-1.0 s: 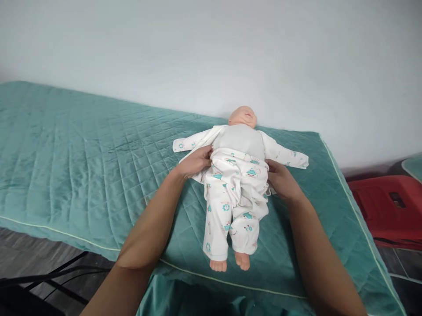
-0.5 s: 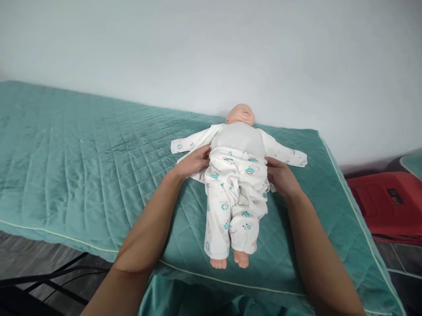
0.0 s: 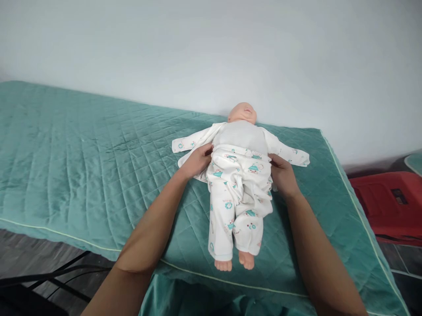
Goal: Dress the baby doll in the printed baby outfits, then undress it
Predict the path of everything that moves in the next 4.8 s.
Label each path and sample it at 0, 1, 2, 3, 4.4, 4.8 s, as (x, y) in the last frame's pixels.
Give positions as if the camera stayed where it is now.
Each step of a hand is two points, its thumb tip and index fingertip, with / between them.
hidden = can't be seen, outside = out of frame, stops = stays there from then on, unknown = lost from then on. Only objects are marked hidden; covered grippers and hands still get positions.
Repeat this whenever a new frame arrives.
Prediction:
left hand: (217, 158)/(219, 156) (226, 159)/(224, 156) (219, 138)/(216, 138) (211, 151)/(215, 148) unknown
right hand: (263, 165)/(260, 162) (253, 168)/(260, 165) (263, 146)/(267, 146) (264, 162)/(260, 158) (252, 161)/(250, 152) (251, 162)/(248, 157)

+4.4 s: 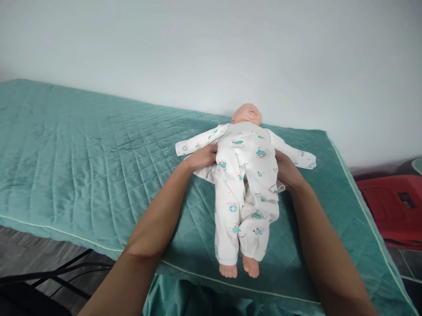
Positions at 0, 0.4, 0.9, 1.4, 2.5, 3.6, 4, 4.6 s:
right hand: (259, 162)/(256, 153) (258, 164)/(254, 158) (257, 162)/(256, 157) (258, 161)/(256, 157) (258, 158)/(257, 155) (263, 147)/(266, 145) (259, 145)/(264, 149) (264, 134)/(267, 137)

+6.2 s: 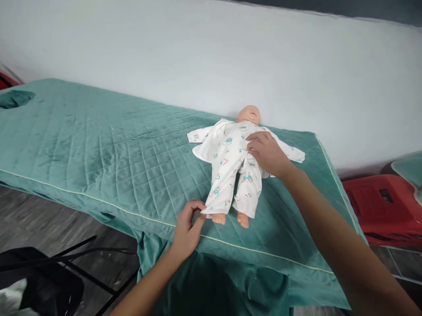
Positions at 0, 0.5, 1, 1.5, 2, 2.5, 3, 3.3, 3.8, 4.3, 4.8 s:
white printed baby pants: (237, 170) (238, 165) (241, 167) (245, 174) (243, 168) (248, 172) (244, 169) (247, 175) (244, 174) stops
left hand: (203, 211)/(205, 211) (215, 214)/(219, 210) (214, 208)/(216, 208) (208, 220)/(210, 215) (237, 213)/(241, 210) (253, 217)/(249, 214) (242, 212)/(248, 211) (237, 225)/(244, 222) (229, 225)/(225, 221) (216, 168)/(220, 162) (233, 168)/(234, 159)
right hand: (251, 150)/(246, 151) (233, 194)/(233, 196) (229, 213)/(226, 213) (237, 221)/(235, 224) (251, 216)/(251, 216) (261, 215)/(256, 216) (259, 220)/(256, 219) (263, 234)/(259, 235) (262, 213)/(260, 215) (258, 179)/(251, 173) (264, 181)/(258, 181)

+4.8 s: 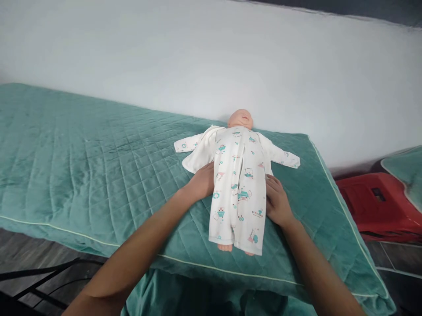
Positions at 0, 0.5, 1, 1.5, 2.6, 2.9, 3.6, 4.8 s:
white printed baby shirt: (238, 151) (238, 153) (237, 156) (239, 156) (240, 157) (237, 157) (236, 157) (239, 161)
left hand: (226, 180)/(228, 169) (212, 192)/(218, 192) (194, 168)/(195, 161) (193, 167)/(190, 172) (235, 187)/(236, 186) (231, 185)/(232, 184) (237, 180)/(239, 178) (240, 130)/(243, 133)
right hand: (261, 192)/(255, 194) (262, 195)/(256, 197) (276, 182)/(274, 178) (279, 171)/(282, 172) (255, 164)/(254, 163) (235, 132)/(234, 129) (242, 128)/(236, 124) (247, 129)/(249, 134)

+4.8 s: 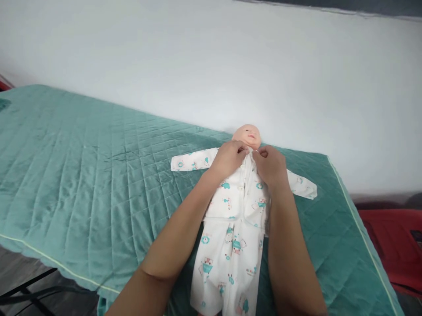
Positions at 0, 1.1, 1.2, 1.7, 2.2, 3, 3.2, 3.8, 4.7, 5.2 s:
left hand: (246, 151)/(249, 155) (243, 149)/(247, 150) (244, 150)/(246, 150) (243, 150)/(245, 151) (243, 155)/(250, 147) (242, 151)/(248, 155) (242, 151)/(246, 158) (239, 151)/(250, 154) (239, 172)/(242, 170) (245, 172)/(245, 173)
right hand: (255, 151)/(256, 156) (248, 151)/(247, 149) (248, 151)/(248, 149) (245, 158)/(248, 150) (246, 160)/(248, 150) (255, 157)/(248, 153) (256, 157)/(248, 155) (254, 153)/(248, 150) (245, 174)/(250, 174) (249, 171)/(248, 171)

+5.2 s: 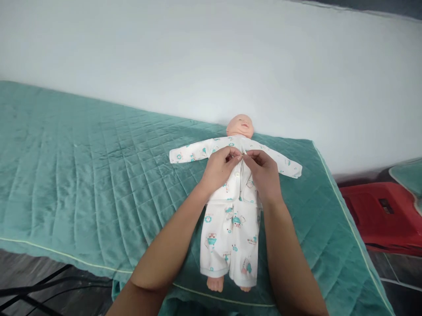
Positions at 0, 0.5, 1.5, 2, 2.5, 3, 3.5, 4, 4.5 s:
left hand: (242, 157)/(241, 158) (238, 158)/(238, 157) (240, 158)/(237, 153) (237, 157)/(238, 153) (234, 162)/(235, 160) (240, 177)/(237, 181) (241, 178)/(239, 178) (237, 179)/(238, 181) (235, 181)/(237, 181)
right hand: (245, 156)/(244, 156) (237, 164)/(241, 157) (235, 168)/(240, 158) (235, 169)/(238, 154) (245, 173)/(249, 170) (243, 170)/(250, 187) (239, 172)/(243, 189) (243, 171)/(239, 184) (246, 168)/(242, 181)

